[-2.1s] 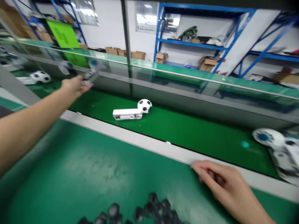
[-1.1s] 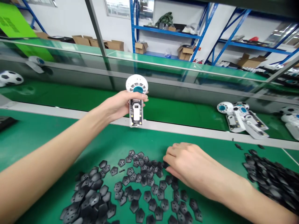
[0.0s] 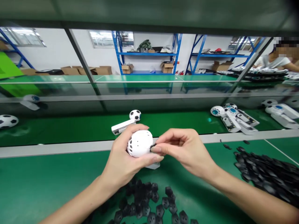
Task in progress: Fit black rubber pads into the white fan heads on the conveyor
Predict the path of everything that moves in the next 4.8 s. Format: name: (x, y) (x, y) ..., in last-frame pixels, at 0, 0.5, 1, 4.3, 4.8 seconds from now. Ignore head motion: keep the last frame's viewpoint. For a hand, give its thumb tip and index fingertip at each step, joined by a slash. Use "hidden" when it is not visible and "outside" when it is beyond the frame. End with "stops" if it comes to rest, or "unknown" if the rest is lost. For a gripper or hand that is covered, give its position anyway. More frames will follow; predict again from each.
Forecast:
white folding fan: (143, 148) (142, 148) (141, 149) (184, 98) (184, 98)
white folding fan: (30, 101) (30, 101) (30, 101) (108, 119) (138, 139)
black pentagonal rubber pad: (153, 147) (148, 149) hidden hidden hidden
black pentagonal rubber pad: hidden hidden hidden (163, 141) (152, 146)
left hand: (160, 152)/(147, 133) (158, 150)/(146, 133) (151, 144)/(145, 134) (118, 109)/(110, 109) (148, 126)/(139, 120)
right hand: (150, 149)/(154, 147) (150, 150)/(146, 153) (158, 140)/(153, 141) (164, 143)/(156, 146) (154, 144)/(147, 149)

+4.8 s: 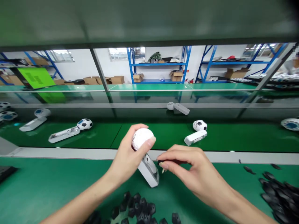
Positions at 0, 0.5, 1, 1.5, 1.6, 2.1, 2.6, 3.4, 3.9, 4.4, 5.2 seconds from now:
white folding fan: (145, 154) (155, 160) (155, 164) (152, 164) (152, 162) (170, 130) stops
white folding fan: (35, 119) (35, 119) (35, 119) (35, 119) (35, 119) (35, 119) (35, 119) (35, 119) (71, 121) (82, 118) (149, 167)
black pentagonal rubber pad: (160, 162) (162, 156) (160, 163) hidden hidden hidden hidden hidden hidden hidden hidden
black pentagonal rubber pad: hidden hidden hidden hidden hidden hidden (154, 207) hidden hidden hidden (166, 153)
left hand: (156, 139)/(147, 132) (154, 145)/(155, 137) (166, 161)/(158, 145) (156, 154)/(157, 145) (157, 152)/(154, 143) (157, 127)/(149, 119) (120, 126)/(119, 124) (97, 124)/(97, 122) (73, 121)/(66, 123) (91, 115)/(89, 117) (150, 144)/(144, 125)
right hand: (161, 160)/(154, 165) (157, 161)/(163, 153) (161, 164)/(158, 164) (173, 143)/(171, 141) (174, 140)/(173, 140) (171, 154)/(169, 153) (158, 206)/(157, 205) unknown

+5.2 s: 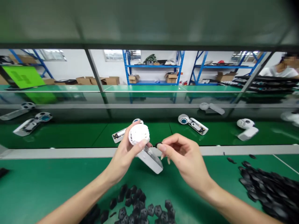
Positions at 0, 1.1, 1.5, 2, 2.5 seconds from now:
white folding fan: (144, 146) (141, 153) (139, 149) (177, 131) (186, 135)
left hand: (146, 139)/(140, 124) (147, 140)/(139, 135) (146, 138)/(136, 130) (132, 131)/(129, 127) (125, 134)/(124, 133)
right hand: (157, 145)/(161, 151) (158, 141)/(153, 146) (149, 158)/(149, 148) (167, 136)/(166, 137) (144, 178)/(149, 187)

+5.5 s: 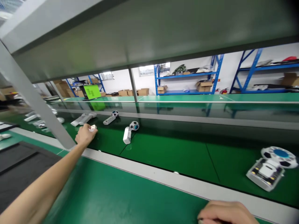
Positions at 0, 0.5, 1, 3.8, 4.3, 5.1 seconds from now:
white folding fan with lit lamp: (93, 129) (126, 144) hidden (279, 195) stops
left hand: (100, 127)/(92, 130) (136, 127)/(124, 116) (223, 160)/(211, 160) (179, 137)/(174, 133) (173, 133)/(170, 131) (167, 131)/(166, 130)

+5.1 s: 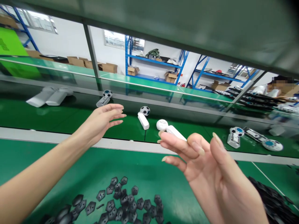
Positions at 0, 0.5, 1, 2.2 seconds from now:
black pentagonal rubber pad: hidden hidden (136, 196) (153, 145)
left hand: (123, 108)/(123, 108) (114, 103)/(111, 100) (109, 103)/(107, 100) unknown
right hand: (206, 137)/(194, 160) (175, 142)/(167, 128) (138, 196)/(140, 198) (152, 139)/(152, 147)

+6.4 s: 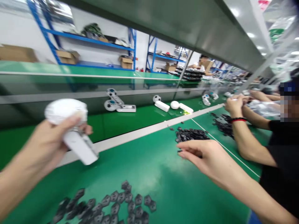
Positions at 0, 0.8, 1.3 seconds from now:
white folding fan: (72, 128) (83, 145) (72, 150)
black pentagonal rubber pad: (180, 151) (88, 136) hidden
left hand: (90, 110)/(87, 114) (98, 139)/(89, 123) (88, 137)/(79, 130)
right hand: (180, 151)/(173, 152) (76, 143)/(96, 138) (86, 133)/(82, 137)

